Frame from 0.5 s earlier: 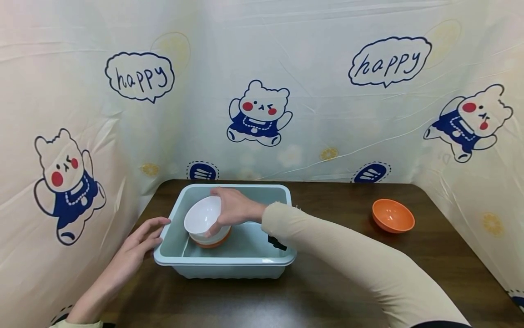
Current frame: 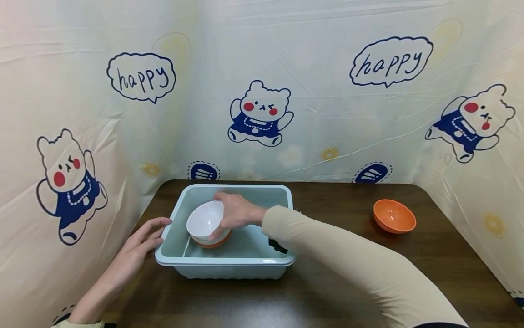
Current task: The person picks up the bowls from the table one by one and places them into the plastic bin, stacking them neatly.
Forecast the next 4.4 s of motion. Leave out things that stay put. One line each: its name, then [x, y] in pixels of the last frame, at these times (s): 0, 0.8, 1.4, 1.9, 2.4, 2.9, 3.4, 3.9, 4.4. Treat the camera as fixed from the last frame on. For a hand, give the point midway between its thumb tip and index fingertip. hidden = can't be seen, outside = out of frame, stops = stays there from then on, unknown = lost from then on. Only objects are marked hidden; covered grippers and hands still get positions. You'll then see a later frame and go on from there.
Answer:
right hand: [203, 217] [204, 221] [202, 222] [204, 217] [204, 220] [205, 221] [206, 216] [204, 219] [214, 225]

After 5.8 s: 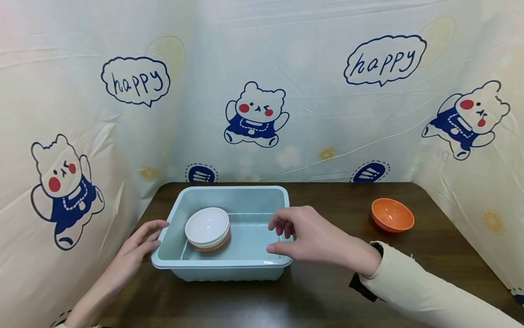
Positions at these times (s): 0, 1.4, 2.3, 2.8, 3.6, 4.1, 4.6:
right hand: [262, 241] [306, 253] [335, 241] [353, 232] [378, 227] [387, 223] [391, 218]

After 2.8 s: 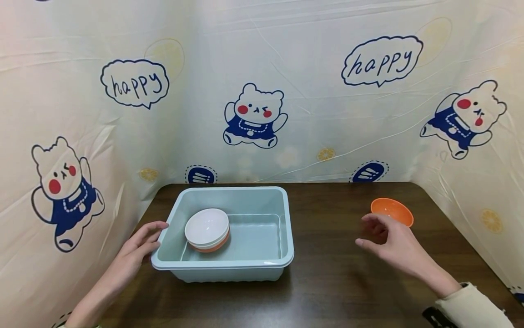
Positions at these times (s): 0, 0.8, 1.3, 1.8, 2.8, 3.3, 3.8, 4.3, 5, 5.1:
right hand: [352, 232] [377, 227] [386, 222] [390, 218] [387, 215] [385, 214] [386, 213] [385, 215] stops

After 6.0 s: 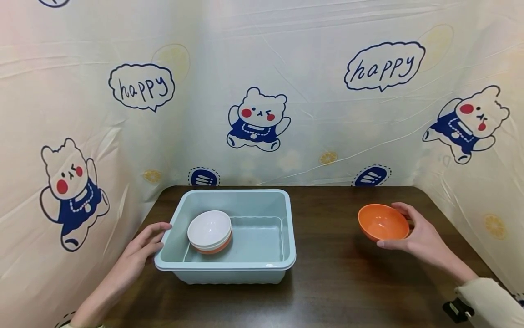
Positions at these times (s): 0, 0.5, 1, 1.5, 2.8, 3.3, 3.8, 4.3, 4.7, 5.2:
orange bowl: [383, 223] [379, 223] [373, 223] [364, 223] [338, 218] [326, 211] [305, 213] [289, 212] [277, 212] [262, 211]
right hand: [378, 222] [374, 222] [367, 222] [360, 222] [332, 217] [319, 211] [299, 214] [282, 214] [270, 214] [254, 212]

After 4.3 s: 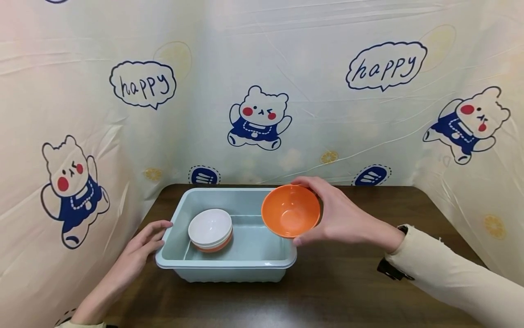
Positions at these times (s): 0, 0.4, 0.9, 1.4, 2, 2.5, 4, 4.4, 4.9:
orange bowl: [291, 211] [279, 211] [263, 210] [244, 205] [219, 207] [204, 211] [202, 219] [206, 220] [205, 223]
right hand: [284, 213] [271, 212] [256, 211] [235, 206] [211, 207] [197, 209] [196, 218] [200, 217] [200, 221]

